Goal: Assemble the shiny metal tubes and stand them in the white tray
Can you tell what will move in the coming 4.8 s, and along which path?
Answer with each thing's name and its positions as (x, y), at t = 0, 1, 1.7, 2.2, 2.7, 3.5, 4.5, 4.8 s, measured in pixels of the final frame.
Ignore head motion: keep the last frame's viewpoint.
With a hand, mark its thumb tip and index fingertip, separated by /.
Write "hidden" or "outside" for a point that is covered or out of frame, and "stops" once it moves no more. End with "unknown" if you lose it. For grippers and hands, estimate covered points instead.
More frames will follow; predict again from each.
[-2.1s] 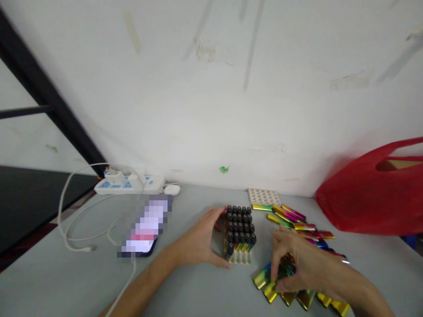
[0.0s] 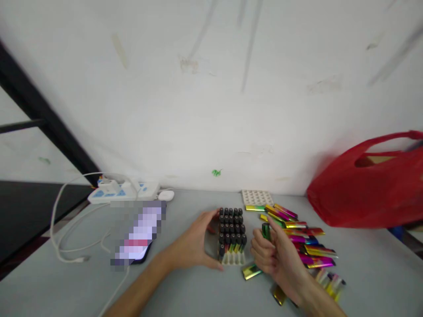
green and gold metal tube: (266, 233) (267, 239) (266, 239) (252, 257) (235, 266) (229, 257) (228, 252) (228, 252)
right hand: (266, 217)/(272, 249) (264, 223)/(273, 256) (263, 220)/(263, 249) (247, 260)/(242, 249) (232, 274)/(226, 261) (235, 270)/(226, 254) (281, 236)/(277, 234) (281, 238)/(279, 237)

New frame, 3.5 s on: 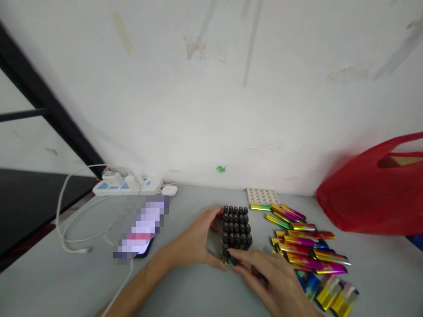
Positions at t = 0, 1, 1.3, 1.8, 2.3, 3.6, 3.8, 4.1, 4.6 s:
magenta and gold metal tube: (299, 240) hidden hidden (291, 236) (275, 225) (287, 220) (288, 222) (287, 224) (292, 222)
right hand: (238, 272)/(229, 254) (287, 237)/(282, 234) (286, 239)/(284, 238) (279, 229)/(281, 231) (283, 213)/(281, 208) (284, 215)/(283, 220) (285, 217)/(285, 226) (285, 217)/(278, 218) (292, 214)/(288, 228)

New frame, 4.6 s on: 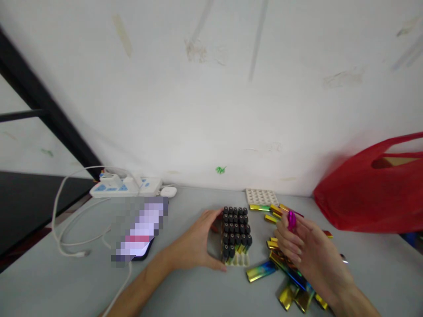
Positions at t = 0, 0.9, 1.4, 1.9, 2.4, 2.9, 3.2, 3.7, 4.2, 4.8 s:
magenta and gold metal tube: (291, 222) (294, 229) (292, 231) (288, 231) (288, 232) (290, 230) (288, 226) (276, 247) (250, 264) (239, 254)
right hand: (292, 214)/(287, 228) (290, 213)/(299, 243) (286, 218)/(295, 246) (284, 215)/(290, 246) (284, 215)/(291, 246) (283, 218)/(293, 245) (290, 210)/(274, 220) (276, 236)/(268, 228) (245, 271)/(240, 254) (242, 264)/(236, 248)

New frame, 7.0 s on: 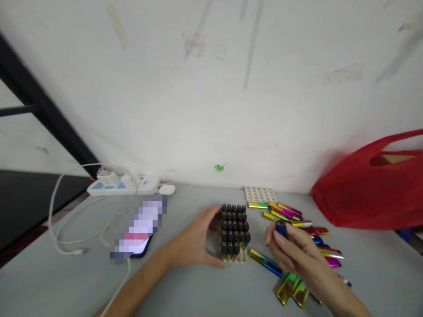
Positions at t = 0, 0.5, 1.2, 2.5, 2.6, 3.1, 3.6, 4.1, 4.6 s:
blue and gold metal tube: (281, 232) (279, 236) (276, 236) (278, 235) (278, 235) (274, 234) (262, 252) (248, 260) (244, 250)
right hand: (273, 231)/(268, 247) (275, 218)/(283, 254) (268, 222)/(278, 252) (271, 219)/(280, 250) (270, 220)/(280, 251) (269, 219)/(268, 244) (255, 248)/(258, 255) (244, 266)/(240, 256) (246, 252)/(243, 244)

